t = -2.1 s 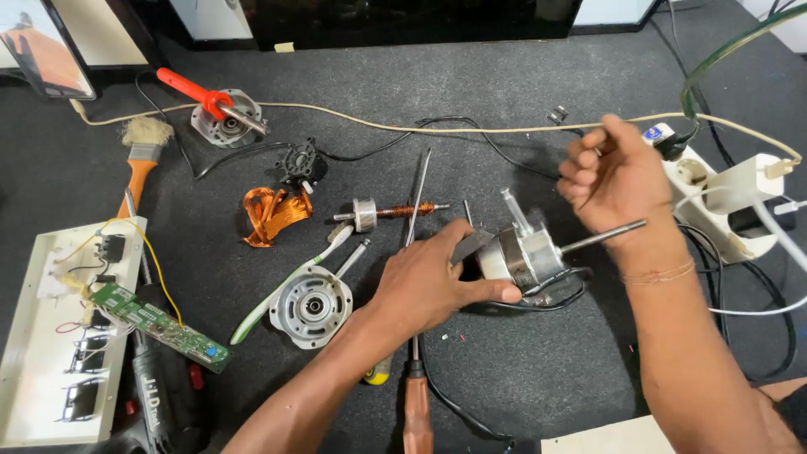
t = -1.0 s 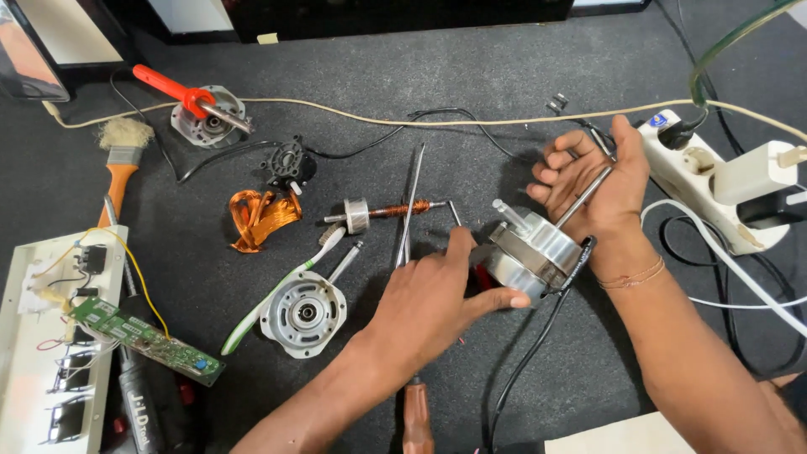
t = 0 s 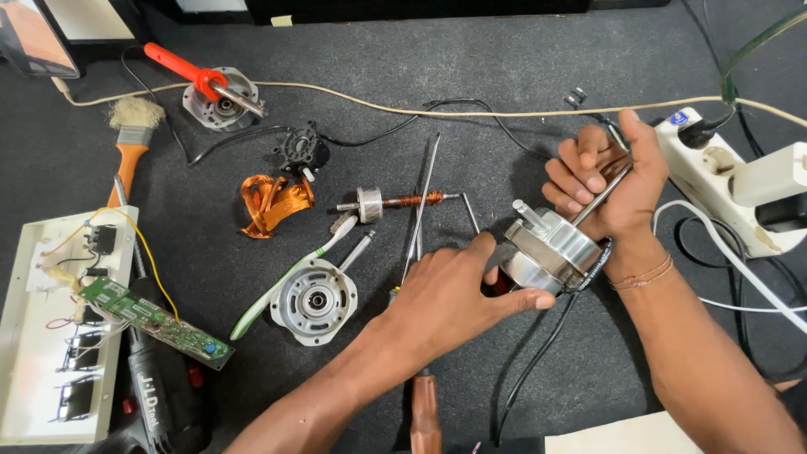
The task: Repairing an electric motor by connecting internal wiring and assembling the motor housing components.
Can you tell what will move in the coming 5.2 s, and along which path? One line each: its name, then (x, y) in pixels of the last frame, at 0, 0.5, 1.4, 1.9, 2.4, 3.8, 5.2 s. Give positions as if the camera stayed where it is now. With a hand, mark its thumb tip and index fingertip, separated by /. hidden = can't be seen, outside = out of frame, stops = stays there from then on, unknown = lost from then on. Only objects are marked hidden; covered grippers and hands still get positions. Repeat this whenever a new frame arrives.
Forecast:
left hand: (551, 301)/(488, 280) (544, 296)/(489, 271) (547, 299)/(493, 271) (547, 303)/(485, 265) (546, 300)/(484, 262) (545, 302)/(489, 267) (547, 301)/(485, 260)
right hand: (621, 111)/(593, 167) (611, 120)/(591, 167) (606, 124)/(587, 172) (603, 126)/(588, 173) stops

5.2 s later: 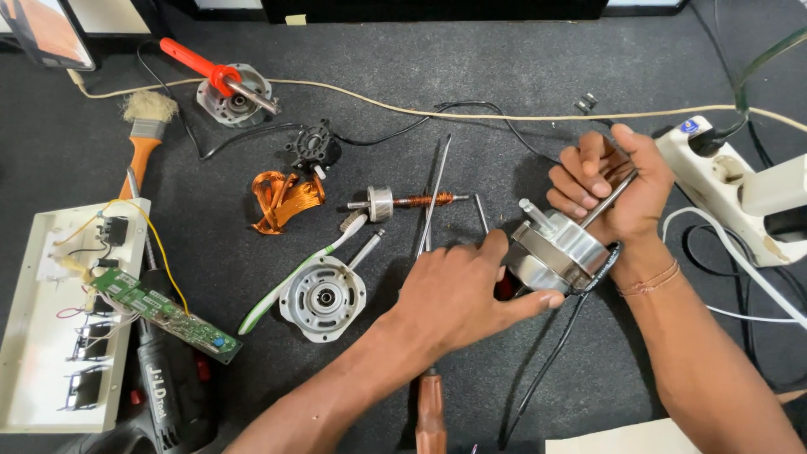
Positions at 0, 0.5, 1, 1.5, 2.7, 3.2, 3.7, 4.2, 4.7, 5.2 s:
silver electric motor with black cord: (557, 253) (562, 254) (557, 253) (547, 240) (557, 259) (562, 262) (557, 261) stops
blade with tape-wrapped handle: (512, 255) (503, 250) (494, 244) (485, 239) (489, 232) (507, 249) (502, 244) hidden hidden hidden
left hand: (556, 303)/(494, 261) (560, 303)/(502, 260) (557, 305)/(502, 261) (533, 257)/(475, 268) (515, 248)/(493, 253) (547, 278)/(513, 268) (508, 256)/(489, 247) (477, 236)/(468, 234) (463, 219)/(469, 201) (454, 222)/(467, 204)
right hand: (613, 130)/(595, 172) (613, 129)/(595, 171) (612, 129)/(595, 172) (614, 129)/(587, 165) (561, 153)/(532, 177) (555, 163)/(531, 186) (557, 163)/(532, 184) (557, 160)/(534, 182) (557, 162)/(532, 177) (556, 161)/(528, 176)

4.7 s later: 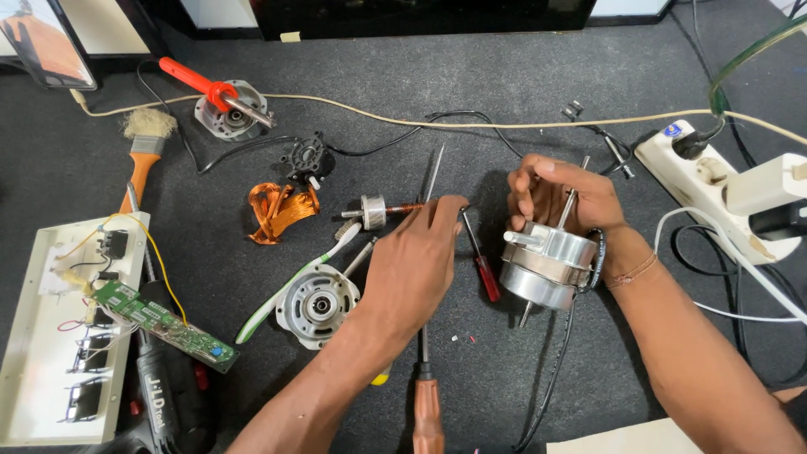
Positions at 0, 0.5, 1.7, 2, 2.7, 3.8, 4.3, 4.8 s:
left hand: (454, 226)/(459, 209) (445, 229)/(457, 212) (434, 241)/(457, 227) (436, 248)/(458, 232) (457, 245)/(454, 236) (483, 268)/(453, 239) (464, 265)/(448, 248) (465, 262)/(448, 249)

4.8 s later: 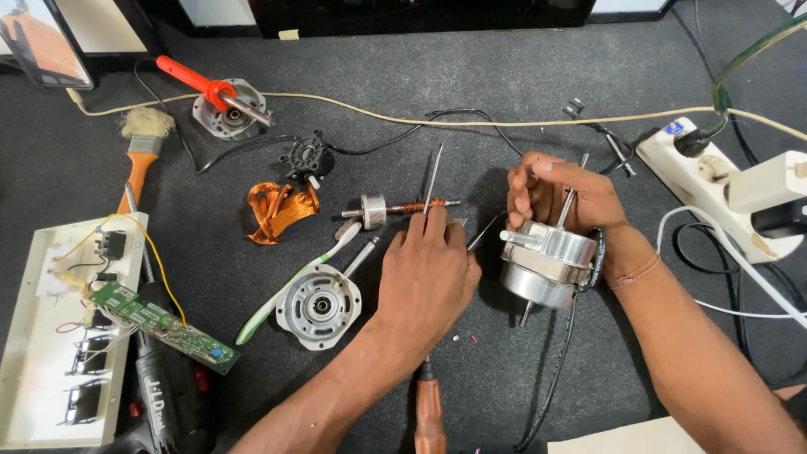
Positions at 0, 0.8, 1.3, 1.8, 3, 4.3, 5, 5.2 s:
small red-handled screwdriver: (470, 248) (480, 247) (477, 248) (477, 249) (476, 247) (473, 243) (489, 248) (493, 247)
left hand: (465, 261)/(449, 247) (473, 256)/(454, 243) (475, 258)/(456, 243) (475, 258)/(456, 243) (475, 258)/(457, 241) (470, 251)/(454, 250) (482, 242)/(482, 246) (487, 237)/(486, 239)
right hand: (544, 166)/(516, 183) (540, 167)/(515, 185) (540, 167)/(512, 183) (539, 168)/(510, 185) (538, 168)/(512, 185) (537, 169)/(511, 186) (534, 183)/(507, 183) (527, 204)/(497, 197)

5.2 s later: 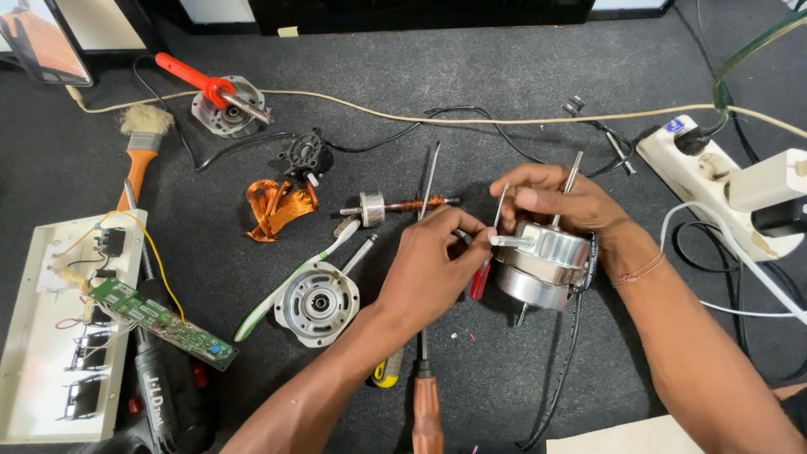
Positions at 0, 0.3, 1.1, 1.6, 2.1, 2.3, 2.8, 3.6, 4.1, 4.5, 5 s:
silver electric motor with black cord: (541, 265) (539, 264) (540, 260) (521, 231) stops
rotor with copper wire wound on its shaft: (392, 207) (387, 206) (382, 151) (319, 157) (397, 175) (417, 189) (479, 250) (473, 254) (453, 250) (468, 253) (459, 258)
yellow and black screwdriver: (388, 359) (388, 359) (415, 271) (411, 310) stops
green and white toothbrush: (293, 277) (293, 277) (284, 265) (302, 260) stops
left hand: (485, 235)/(484, 237) (443, 202)/(439, 196) (376, 177)/(369, 179) (316, 183)/(309, 171) (396, 170)/(416, 164) (417, 177)/(438, 174) (489, 247)/(495, 261) (491, 240)/(490, 275) (470, 239)/(480, 266) (484, 244)/(495, 270) (476, 247)/(488, 287)
right hand: (525, 202)/(496, 195) (523, 185)/(506, 190) (529, 162)/(518, 151) (593, 126)/(587, 125) (568, 137)/(556, 155) (582, 135)/(568, 153) (507, 249)/(507, 230) (515, 235)/(503, 233) (603, 163)/(619, 161) (516, 235)/(511, 228) (616, 174)/(619, 181)

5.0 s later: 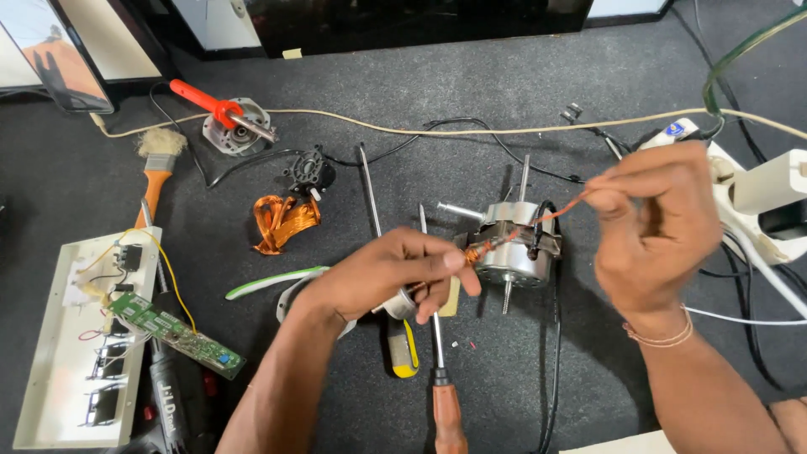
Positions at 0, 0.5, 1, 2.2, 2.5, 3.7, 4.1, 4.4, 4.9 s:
rotor with copper wire wound on its shaft: (448, 269) (413, 258) (374, 194) (361, 199) stops
strand of copper wire: (555, 212) (701, 64) (535, 173) (550, 167) (565, 170) (575, 214) (545, 240) (524, 262) (571, 355)
left hand: (462, 258)/(477, 297) (433, 237)/(450, 268) (379, 203)/(372, 176) (456, 234)/(472, 268) (474, 252)/(491, 283) (469, 263)/(467, 301) (512, 322)/(516, 316) (493, 335)/(478, 363) (498, 306)/(507, 297)
right hand: (596, 184)/(603, 190) (777, 96)/(761, 118) (596, 157)/(592, 160) (531, 259)/(567, 131) (527, 262)/(536, 149) (578, 183)/(558, 179) (533, 230)/(524, 227) (546, 229)/(526, 221) (510, 296)/(530, 331)

